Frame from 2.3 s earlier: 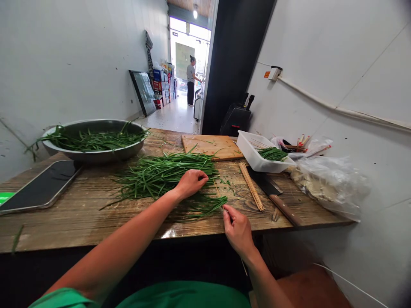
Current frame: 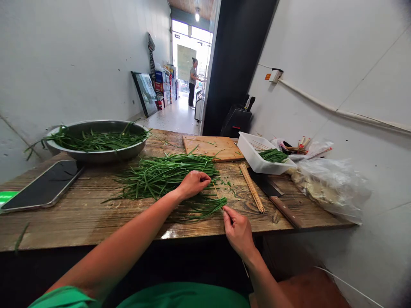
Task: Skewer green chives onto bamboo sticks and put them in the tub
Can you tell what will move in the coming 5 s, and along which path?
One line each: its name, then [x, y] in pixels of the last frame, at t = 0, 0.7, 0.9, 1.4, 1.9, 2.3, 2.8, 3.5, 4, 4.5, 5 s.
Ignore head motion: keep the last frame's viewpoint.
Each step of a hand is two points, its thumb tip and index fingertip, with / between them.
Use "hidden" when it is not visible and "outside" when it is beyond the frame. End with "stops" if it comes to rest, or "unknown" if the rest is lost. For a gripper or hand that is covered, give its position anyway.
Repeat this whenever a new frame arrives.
left hand: [210, 182]/[211, 184] [212, 183]/[212, 184] [214, 192]/[215, 192] [214, 184]/[214, 187] [211, 181]/[212, 184] [211, 181]/[212, 183] [211, 181]/[212, 184] [214, 185]/[215, 187] [212, 183]/[213, 184] [206, 173]/[206, 175] [111, 140]/[108, 132]

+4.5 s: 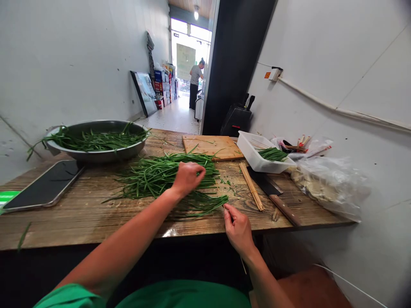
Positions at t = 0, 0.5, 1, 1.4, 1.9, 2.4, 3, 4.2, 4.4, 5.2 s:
left hand: [205, 172]/[206, 174] [110, 140]/[108, 132] [174, 159]/[173, 157] [210, 187]/[209, 188] [212, 182]/[214, 182] [215, 179]/[215, 181] [214, 179]/[215, 180] [213, 179]/[213, 181] [209, 185]/[208, 185] [207, 183]/[205, 184]

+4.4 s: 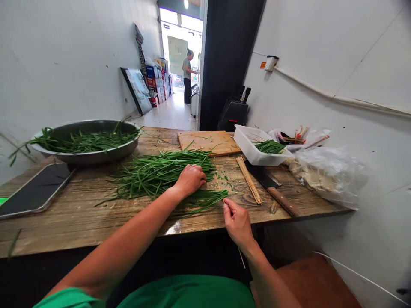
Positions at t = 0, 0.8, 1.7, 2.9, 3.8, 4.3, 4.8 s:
left hand: [205, 182]/[203, 182] [203, 180]/[200, 181] [205, 177]/[208, 175] [206, 175]/[210, 175] [206, 183]/[203, 187] [207, 177]/[209, 179] [207, 176]/[208, 174]

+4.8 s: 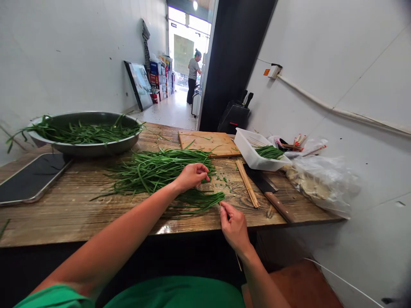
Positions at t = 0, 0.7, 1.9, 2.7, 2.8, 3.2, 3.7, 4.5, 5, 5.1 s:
left hand: [208, 176]/[209, 175] [188, 149]/[190, 162] [123, 200]/[120, 201] [121, 188]/[126, 183] [117, 183]/[125, 177] [189, 176]/[192, 173] [212, 175]/[211, 174] stops

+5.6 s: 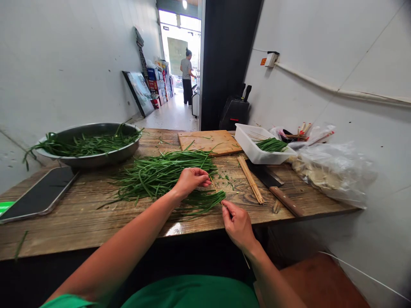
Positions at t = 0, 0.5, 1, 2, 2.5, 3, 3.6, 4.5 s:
left hand: [212, 177]/[208, 177] [211, 178]/[210, 178] [214, 186]/[216, 187] [206, 187]/[206, 186] [205, 176]/[206, 177] [207, 177]/[209, 176] [207, 178]/[210, 177] [206, 179]/[206, 180]

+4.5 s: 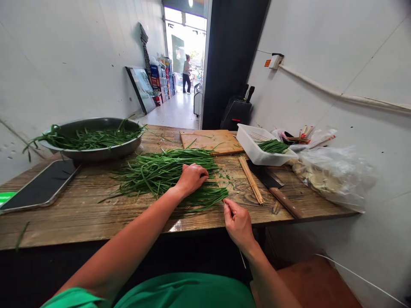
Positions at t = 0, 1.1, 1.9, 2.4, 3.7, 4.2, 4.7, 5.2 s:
left hand: [208, 178]/[208, 179] [206, 178]/[208, 175] [209, 177]/[211, 171] [209, 178]/[213, 172] [209, 182]/[209, 183] [206, 180]/[203, 185] [207, 176]/[211, 174] [208, 173]/[210, 173]

